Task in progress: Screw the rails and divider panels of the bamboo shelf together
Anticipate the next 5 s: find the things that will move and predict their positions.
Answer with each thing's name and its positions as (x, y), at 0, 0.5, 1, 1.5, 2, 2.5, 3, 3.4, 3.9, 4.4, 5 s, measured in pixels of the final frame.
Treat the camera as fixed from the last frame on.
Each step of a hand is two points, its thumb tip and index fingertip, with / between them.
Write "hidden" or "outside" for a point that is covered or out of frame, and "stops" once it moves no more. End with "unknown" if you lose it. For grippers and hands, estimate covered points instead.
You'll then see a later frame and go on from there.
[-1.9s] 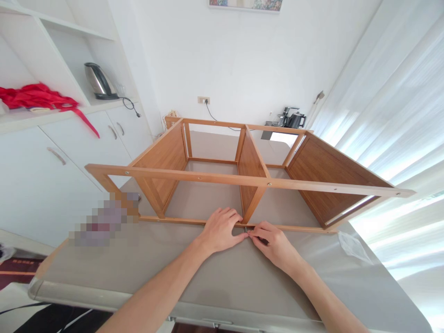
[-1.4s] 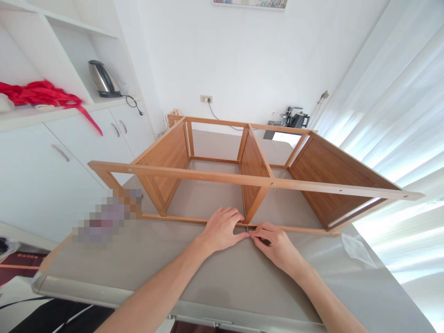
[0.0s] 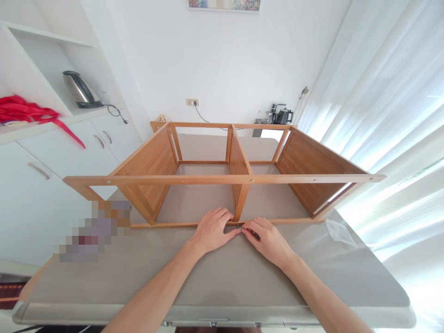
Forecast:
small metal hex key: (241, 229) (262, 227) (322, 226) (322, 225) (321, 226) (319, 224) (317, 223) (319, 224) stops
right hand: (246, 230)/(243, 232) (271, 232)/(264, 234) (332, 227)/(323, 226) (331, 228)/(324, 228) (329, 228)/(323, 227) (328, 229)/(319, 226) (324, 226)/(319, 227) (326, 226)/(320, 226) (327, 226)/(324, 228) stops

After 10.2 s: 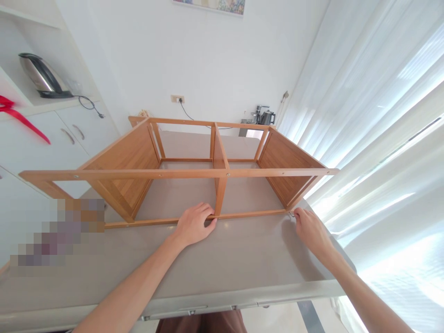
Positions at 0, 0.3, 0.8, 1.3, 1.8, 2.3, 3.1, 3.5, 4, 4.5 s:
small metal hex key: (292, 216) (293, 215) (224, 224) (220, 222) (219, 223) (221, 224) (122, 233) stops
left hand: (214, 218)/(213, 218) (214, 219)/(213, 218) (214, 220)/(213, 217) (213, 220)/(212, 218) (213, 219)/(213, 218) (214, 219)/(214, 218) (113, 231)/(122, 219) (112, 230)/(123, 222) (117, 234)/(124, 219) (117, 234)/(124, 218)
right hand: (301, 218)/(295, 220) (301, 217)/(296, 218) (228, 225)/(226, 229) (225, 222)/(223, 225) (224, 223)/(221, 226) (225, 223)/(222, 226) (131, 232)/(124, 238) (129, 232)/(121, 237) (129, 232)/(118, 236) (131, 231)/(121, 238)

